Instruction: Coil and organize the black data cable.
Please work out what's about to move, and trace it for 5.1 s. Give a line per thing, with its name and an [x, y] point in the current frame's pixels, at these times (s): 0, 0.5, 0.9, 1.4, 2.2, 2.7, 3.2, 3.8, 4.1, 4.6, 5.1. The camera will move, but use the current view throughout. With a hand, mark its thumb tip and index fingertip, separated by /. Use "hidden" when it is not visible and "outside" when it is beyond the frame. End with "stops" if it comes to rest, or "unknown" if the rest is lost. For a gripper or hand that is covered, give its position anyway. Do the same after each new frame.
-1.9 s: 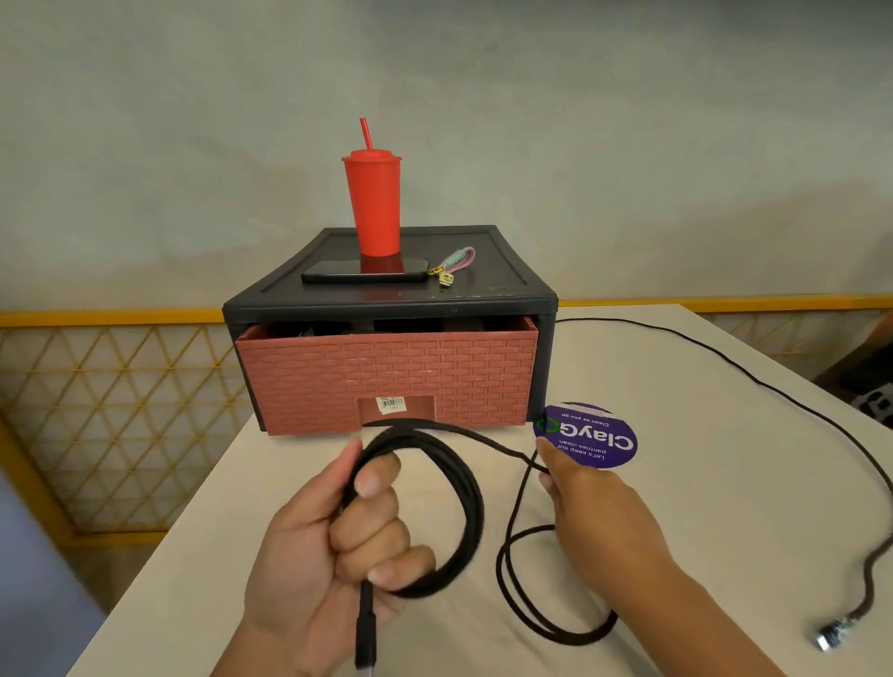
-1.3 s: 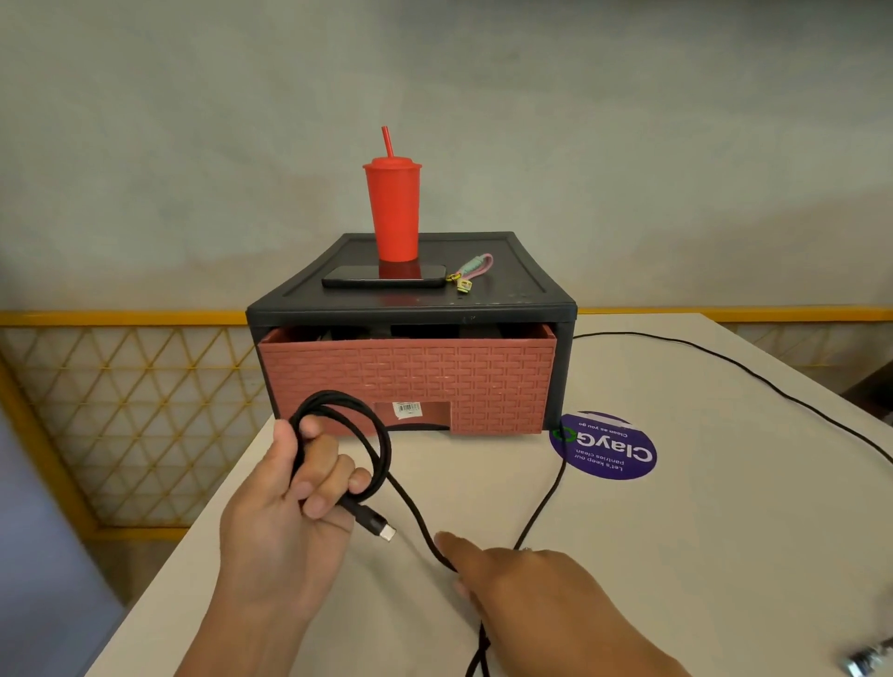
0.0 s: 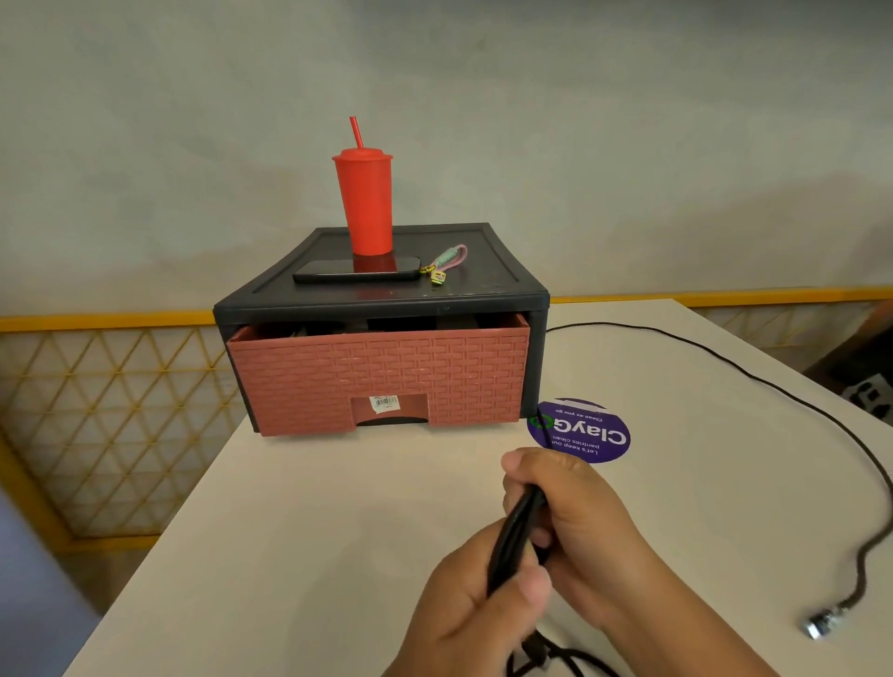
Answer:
black data cable: [519, 523] [553, 522] [383, 425] [332, 416] [323, 431] [403, 441] [480, 543] [397, 456] [340, 441] [274, 449] [340, 455]
left hand: [550, 576]/[553, 589] [612, 662]/[594, 590] [364, 453]/[388, 450] [311, 432]/[308, 380] [368, 463]/[339, 368] [413, 477]/[415, 425] [508, 615]/[474, 569] [295, 433]/[336, 480] [232, 428]/[259, 452] [170, 462]/[186, 463] [253, 429]/[270, 455]
right hand: [494, 467]/[533, 503] [512, 471]/[500, 502] [474, 514]/[483, 471] [508, 548]/[448, 488] [512, 456]/[505, 476] [541, 498]/[541, 520] [563, 445]/[577, 457] [627, 421]/[635, 433] [668, 409]/[666, 418] [733, 422]/[721, 421] [718, 432]/[715, 422]

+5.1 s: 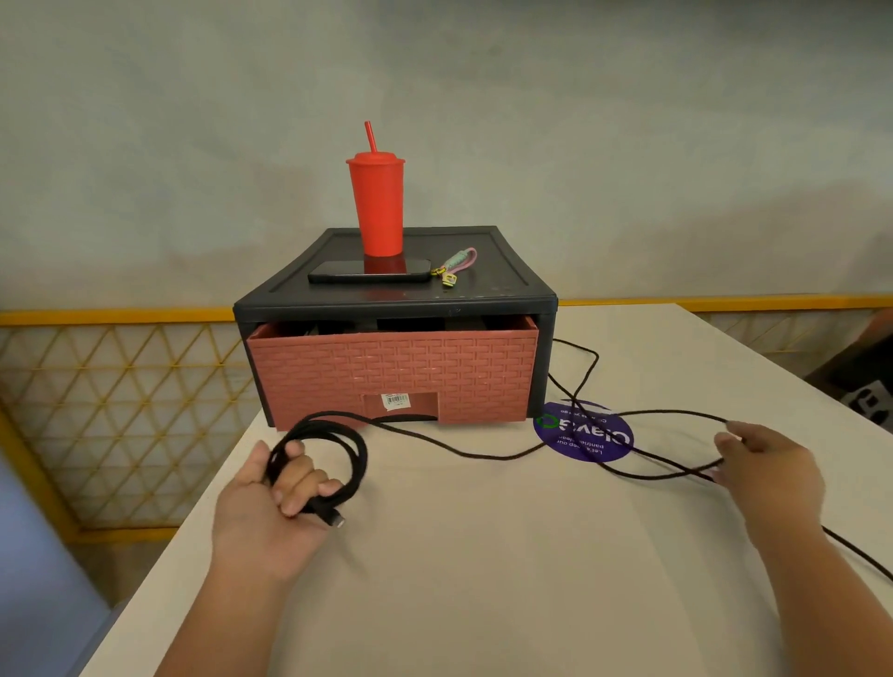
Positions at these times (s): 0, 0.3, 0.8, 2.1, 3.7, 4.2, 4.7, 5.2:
black data cable: [357, 449] [415, 454] [484, 472] [421, 446] [441, 453] [481, 473] [520, 493] [435, 463]
left hand: [278, 422]/[292, 448] [339, 428]/[358, 456] [447, 456]/[451, 523] [346, 411]/[362, 445] [465, 493]/[455, 501] unknown
right hand: [720, 434]/[718, 425] [625, 432]/[645, 406] [483, 457]/[455, 454] [493, 471]/[471, 467] [449, 522]/[471, 534] unknown

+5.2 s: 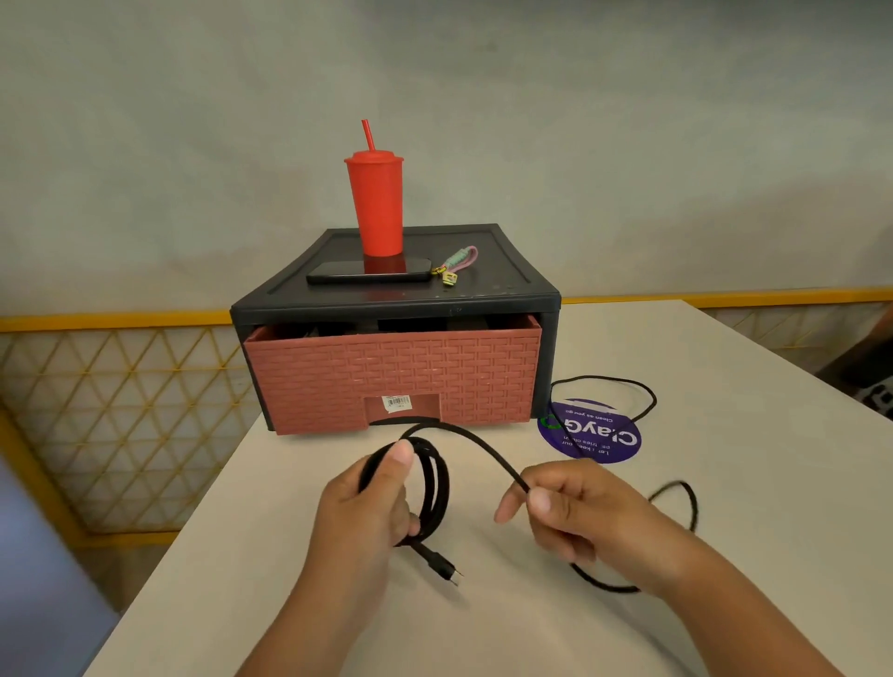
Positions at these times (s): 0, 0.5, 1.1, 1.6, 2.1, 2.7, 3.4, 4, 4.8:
black data cable: [435, 468] [456, 473] [403, 444] [423, 452] [445, 468] [447, 467] [364, 450] [349, 450] [362, 455]
left hand: [412, 440]/[393, 506] [383, 436]/[377, 498] [328, 418]/[369, 400] [458, 489]/[466, 502] [470, 492]/[469, 501] [433, 477]/[416, 505] [296, 447]/[296, 451] [284, 435]/[286, 455] [296, 438]/[299, 458]
right hand: [523, 489]/[499, 525] [526, 463]/[561, 506] [462, 567]/[410, 511] [436, 574]/[423, 565] [465, 543]/[503, 538] [609, 429]/[606, 435] [639, 440]/[632, 423] [771, 376]/[753, 370] [706, 384]/[705, 385]

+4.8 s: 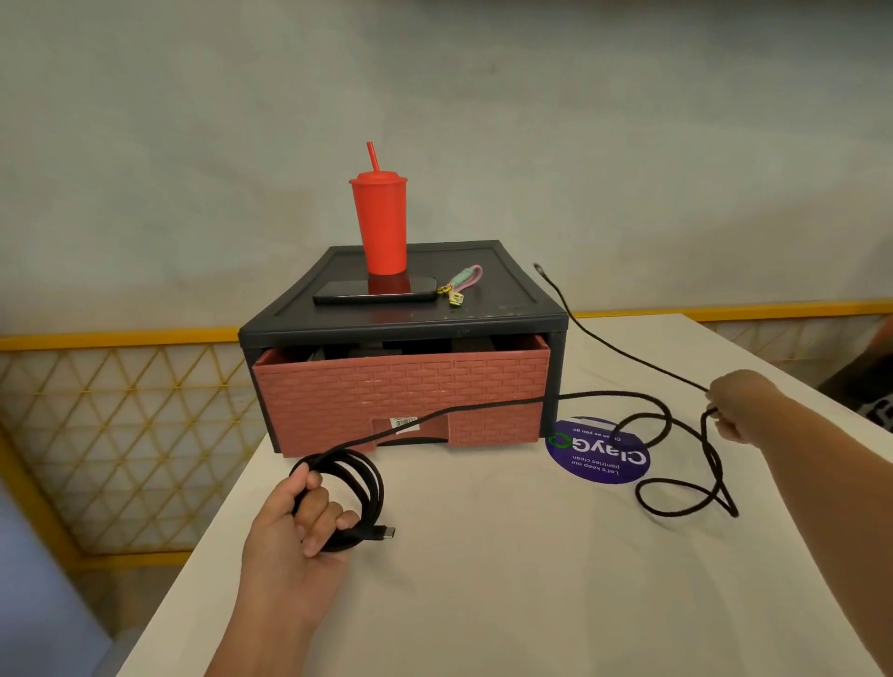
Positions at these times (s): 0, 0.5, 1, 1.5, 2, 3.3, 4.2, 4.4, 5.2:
black data cable: [373, 479] [381, 484] [377, 486] [472, 496] [475, 500] [393, 462] [449, 492] [464, 511] [442, 487]
left hand: [308, 463]/[312, 485] [323, 465]/[327, 488] [315, 462]/[317, 484] [434, 485]/[442, 541] [462, 500]/[479, 531] [312, 484]/[364, 466] [470, 532]/[478, 522] [497, 543]/[497, 505] [420, 474]/[425, 501]
right hand: [714, 403]/[714, 404] [633, 406]/[634, 391] [737, 463]/[718, 433] [466, 504]/[442, 449] [478, 479]/[459, 495] [521, 492]/[528, 523] [463, 536]/[486, 550] [506, 496]/[510, 516] [557, 483]/[608, 501]

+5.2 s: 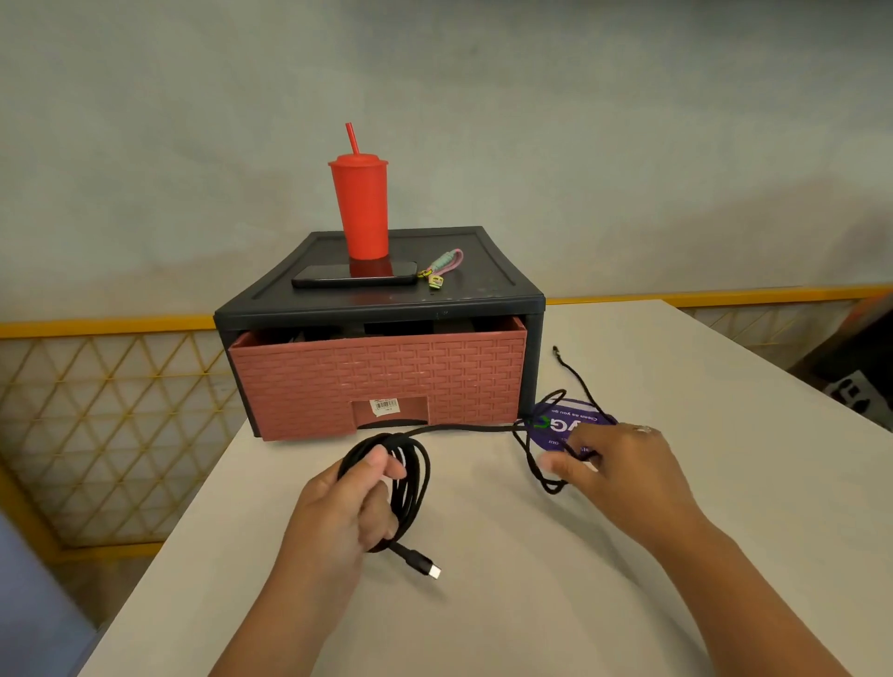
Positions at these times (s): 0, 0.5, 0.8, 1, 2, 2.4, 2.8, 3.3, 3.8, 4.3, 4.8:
black data cable: [416, 463] [364, 454] [369, 456] [351, 458] [333, 464] [329, 460] [339, 462] [341, 463] [343, 462] [351, 465] [344, 464]
left hand: [393, 450]/[398, 476] [301, 429]/[326, 452] [302, 429]/[325, 451] [285, 434]/[298, 450] [278, 430]/[282, 450] [247, 459]/[267, 451] [277, 437]/[284, 451] [275, 439]/[289, 453] [269, 440]/[287, 455] [279, 442]/[296, 457] [274, 462]/[291, 455]
right hand: [529, 459]/[577, 474] [621, 405]/[612, 430] [588, 444]/[579, 448] [562, 473]/[565, 492] [659, 407]/[656, 424] [706, 396]/[690, 425] [686, 399]/[665, 401] [634, 437]/[623, 453] [598, 450]/[598, 471] [603, 445]/[607, 474] [627, 471]/[641, 477]

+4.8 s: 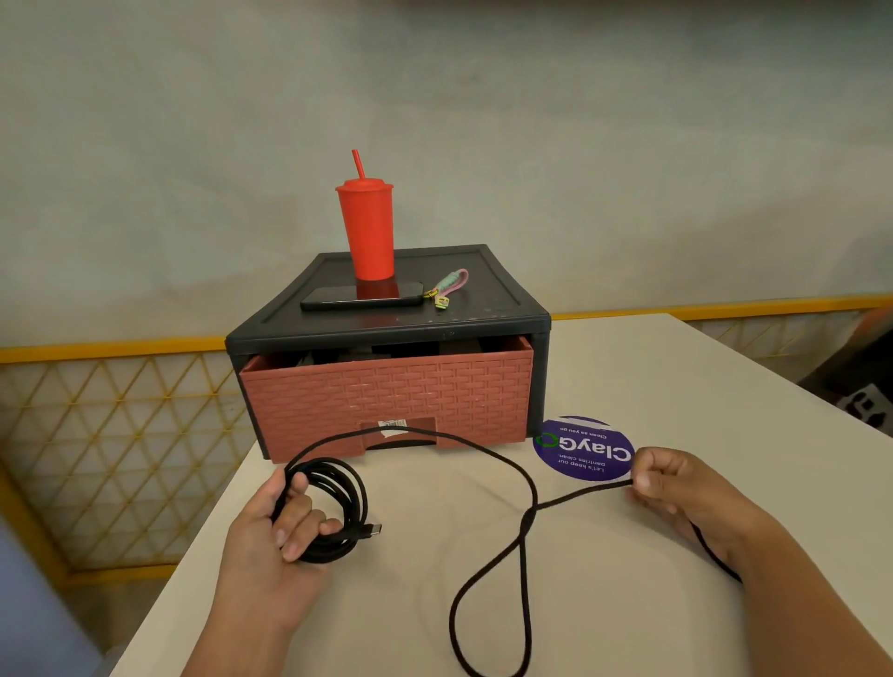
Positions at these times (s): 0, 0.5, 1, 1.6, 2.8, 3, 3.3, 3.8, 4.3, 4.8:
black data cable: [354, 489] [356, 487] [357, 488] [357, 489] [325, 482] [356, 480] [417, 492] [382, 467] [389, 474] [430, 498]
left hand: [287, 489]/[302, 479] [295, 462]/[306, 480] [286, 491]/[304, 478] [287, 492]/[304, 483] [247, 481]/[262, 479] [284, 475]/[297, 478] [354, 487]/[366, 495] [278, 472]/[336, 445] [419, 496]/[422, 497] [454, 531]/[457, 541]
right hand: [639, 493]/[654, 498] [612, 451]/[629, 485] [600, 468]/[631, 506] [601, 463]/[613, 471] [687, 413]/[681, 418] [704, 436]/[686, 417] [537, 424]/[532, 396] [427, 541]/[396, 498] [419, 582]/[428, 593] [438, 505]/[469, 499]

